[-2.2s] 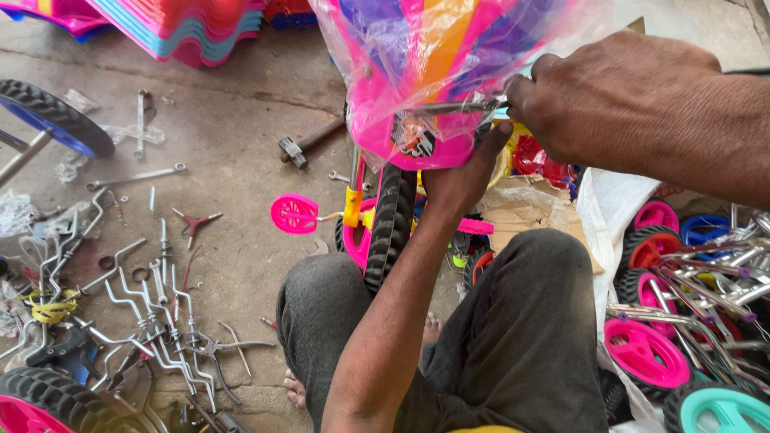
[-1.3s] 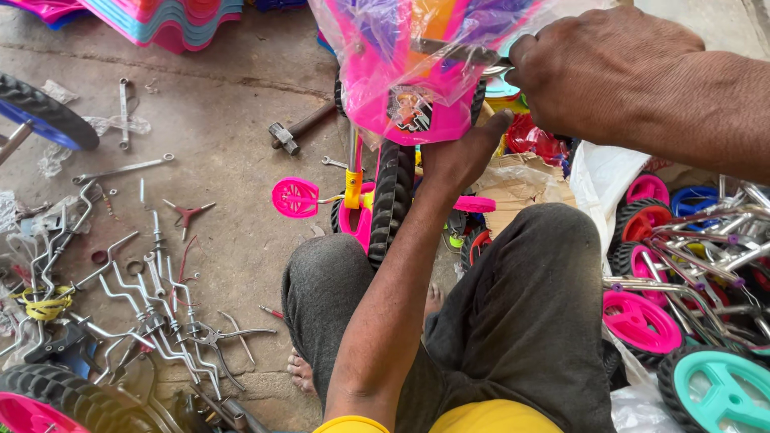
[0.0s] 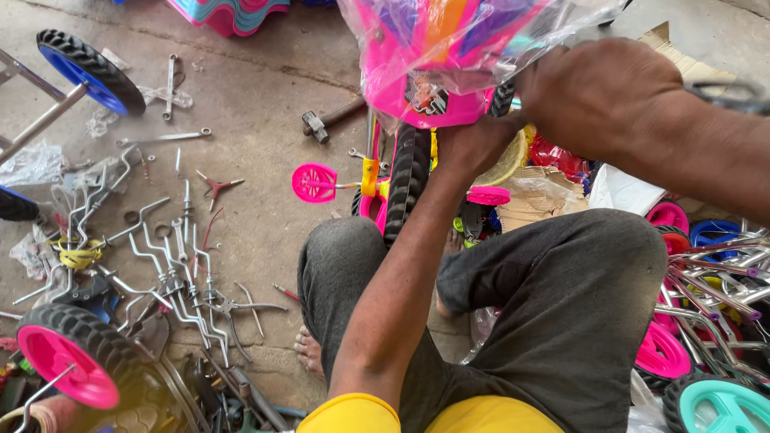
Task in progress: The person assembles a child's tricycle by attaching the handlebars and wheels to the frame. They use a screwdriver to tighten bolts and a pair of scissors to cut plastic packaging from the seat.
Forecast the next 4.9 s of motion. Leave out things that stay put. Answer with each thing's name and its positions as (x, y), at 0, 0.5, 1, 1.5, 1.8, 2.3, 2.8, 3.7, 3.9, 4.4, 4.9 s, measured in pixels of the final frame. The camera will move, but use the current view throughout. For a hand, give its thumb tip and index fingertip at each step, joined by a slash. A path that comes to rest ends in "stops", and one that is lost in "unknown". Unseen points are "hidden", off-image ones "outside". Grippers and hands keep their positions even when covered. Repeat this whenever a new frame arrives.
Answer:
pink tricycle with plastic-wrapped front panel: (423, 111) (425, 111) (423, 110) (432, 111) (434, 107) (440, 105) (443, 109) (446, 116) (439, 112) stops
large metal scissors: (529, 75) (529, 78) (515, 65) (519, 89) (528, 85) (581, 147) (550, 119) (548, 163) (533, 152) (540, 153) (540, 160)
left hand: (531, 115)/(487, 91) (540, 111)/(481, 75) (519, 94)/(499, 75) (515, 95)/(512, 87) (519, 98)/(514, 84) (527, 100)/(522, 84) (521, 115)/(517, 107) (529, 112)/(519, 103) (525, 123)/(516, 109) (512, 113)/(511, 100) (515, 106)/(512, 102)
right hand: (557, 103)/(561, 84) (552, 104)/(563, 85) (530, 91)/(557, 94) (561, 114)/(553, 92) (559, 119)/(542, 82) (602, 174)/(573, 123) (594, 128)/(564, 88) (529, 155)/(534, 133) (530, 140)/(531, 123) (543, 123)/(533, 118) (542, 126)/(534, 118)

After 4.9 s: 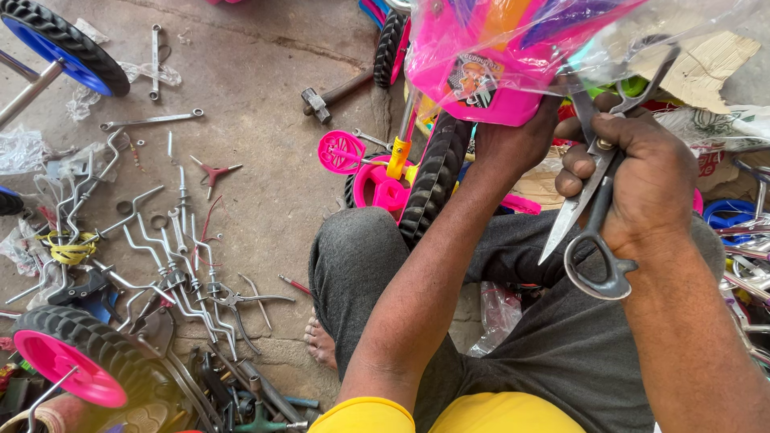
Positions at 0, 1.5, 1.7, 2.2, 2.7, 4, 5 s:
pink tricycle with plastic-wrapped front panel: (469, 91) (462, 89) (469, 90) (474, 89) (466, 70) (473, 92) (444, 57)
large metal scissors: (602, 154) (592, 75) (613, 70) (598, 139) (590, 117) (626, 185) (470, 261)
left hand: (560, 90)/(554, 85) (548, 98)/(557, 72) (555, 91)/(555, 73) (555, 110)/(565, 81) (553, 92)/(547, 95) (538, 114)/(540, 107) (392, 30)/(408, 90)
right hand: (607, 115)/(596, 105) (601, 99)/(599, 80) (595, 93)/(591, 72) (617, 55)/(600, 60) (578, 87)/(575, 96) (651, 126)/(630, 123) (438, 272)/(443, 274)

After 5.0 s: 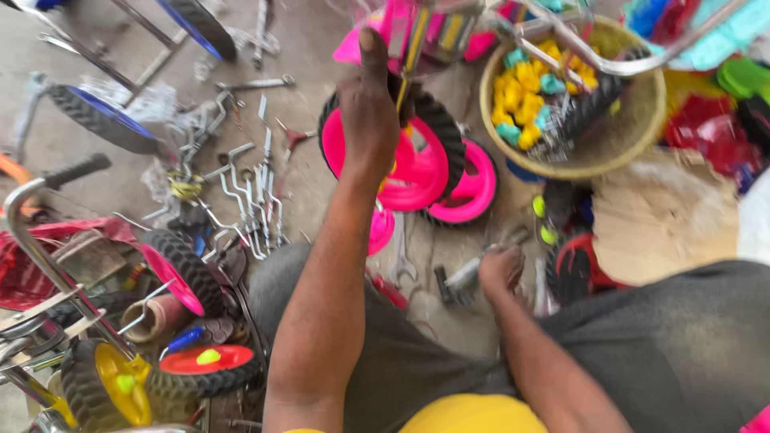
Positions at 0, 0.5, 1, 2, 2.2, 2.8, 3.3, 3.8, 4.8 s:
pink tricycle with plastic-wrapped front panel: (439, 54) (396, 56) (393, 55) (428, 12) (427, 10) (429, 20) (432, 24) (424, 30) (430, 30)
large metal scissors: (481, 265) (488, 284) stops
left hand: (366, 34)/(401, 90) (330, 60)/(364, 111) (315, 69)/(355, 119) (338, 66)/(375, 75) (341, 67)/(372, 74) (336, 75)/(365, 82) (340, 74)/(375, 86) (346, 71)/(382, 88) (347, 73)/(385, 86)
right hand: (489, 251)/(496, 254) (366, 276)/(355, 264) (390, 288)/(385, 284) (424, 52)/(435, 46) (427, 55)/(439, 51) (405, 64)/(415, 69) (412, 64)/(413, 63) (416, 71)/(416, 63) (411, 67)/(416, 70)

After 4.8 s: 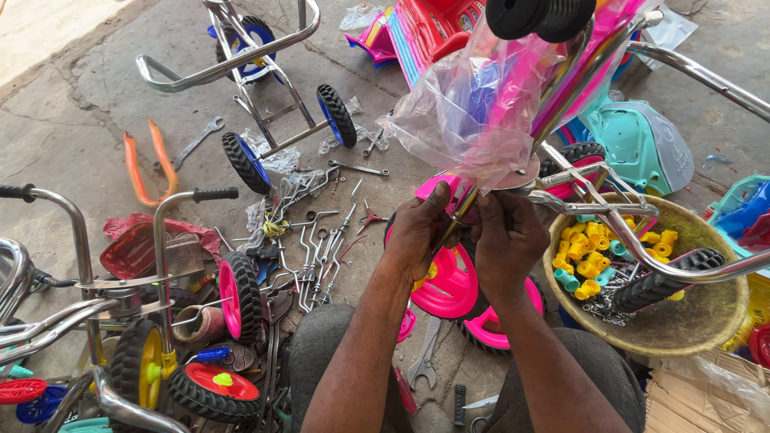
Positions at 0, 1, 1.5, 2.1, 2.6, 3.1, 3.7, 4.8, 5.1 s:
pink tricycle with plastic-wrapped front panel: (508, 178) (495, 179) (499, 170) (460, 173) (440, 182) (486, 182) (454, 215) (408, 237) (429, 247)
left hand: (440, 183)/(464, 201) (430, 188)/(452, 205) (428, 182)/(459, 198) (400, 191)/(429, 211) (419, 227)/(401, 200) (444, 207)/(425, 185) (430, 270)/(393, 246) (406, 274)/(377, 252) (411, 273)/(386, 247)
right hand: (485, 196)/(488, 199) (476, 194)/(456, 200) (470, 189)/(451, 198) (439, 181)/(426, 195) (423, 202)/(416, 207) (451, 205)/(446, 212) (423, 257)/(418, 263) (396, 258)/(394, 231) (399, 260)/(400, 229)

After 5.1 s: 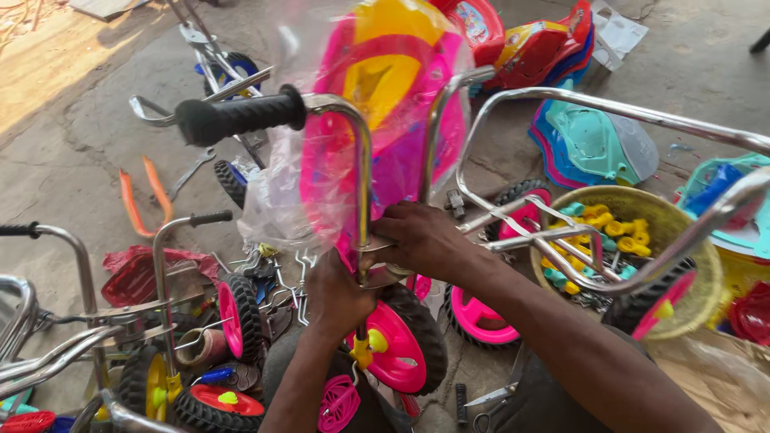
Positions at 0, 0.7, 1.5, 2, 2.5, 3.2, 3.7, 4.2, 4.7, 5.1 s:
pink tricycle with plastic-wrapped front panel: (403, 247) (406, 231) (413, 223) (412, 221) (412, 222) (411, 223) (417, 231) stops
left hand: (389, 272)/(364, 249) (389, 270)/(344, 231) (403, 247)/(370, 241) (398, 250)/(369, 243) (398, 246)/(372, 245) (396, 250)/(370, 247) (402, 247)/(376, 241) (403, 247)/(376, 241) (403, 249)/(377, 248) (404, 252)/(381, 255)
right hand: (375, 260)/(375, 232) (389, 245)/(389, 217) (392, 250)/(392, 228) (415, 260)/(410, 249) (395, 247)/(397, 253) (401, 242)/(405, 258) (397, 242)/(410, 266) (398, 251)/(392, 222) (395, 259)/(393, 234) (395, 256)/(396, 232)

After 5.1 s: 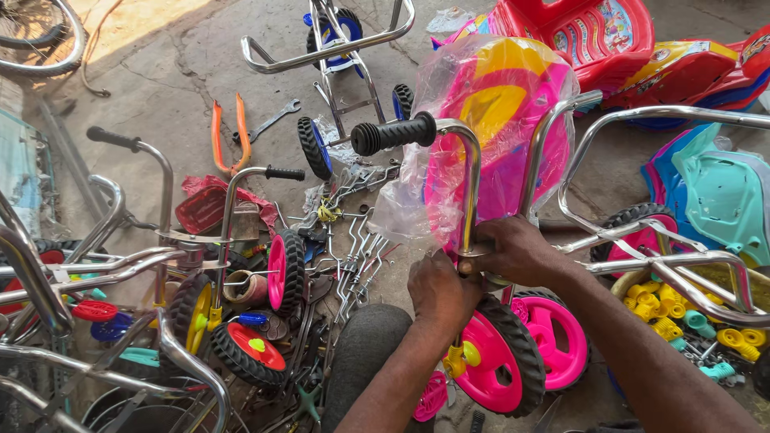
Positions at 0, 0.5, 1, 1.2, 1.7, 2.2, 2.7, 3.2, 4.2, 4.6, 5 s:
pink tricycle with plastic-wrapped front panel: (493, 253) (491, 252) (485, 249) (489, 250) (488, 233) (485, 234) (487, 237) (486, 233) (488, 232) (484, 233) (480, 227)
red-handled screwdriver: hidden hidden (430, 397) (430, 397) (416, 362) (424, 390) (510, 429) (479, 330) (512, 304) (501, 317) (473, 314)
left hand: (475, 266)/(449, 262) (470, 270)/(458, 268) (462, 257)/(447, 258) (458, 263)/(442, 258) (450, 250)/(443, 247) (448, 240)/(443, 241) (445, 239)/(448, 228) (454, 239)/(444, 239) (453, 239)/(447, 236) (450, 238)/(445, 232) (449, 239)/(442, 227)
right hand: (466, 269)/(472, 244) (466, 272)/(470, 247) (461, 263)/(470, 218) (493, 321)/(496, 291) (419, 403)/(410, 375) (425, 410)/(439, 403) outside/(547, 427) (511, 388)/(527, 355) (563, 352)/(572, 323) (551, 350)/(552, 327) (488, 372)/(501, 321)

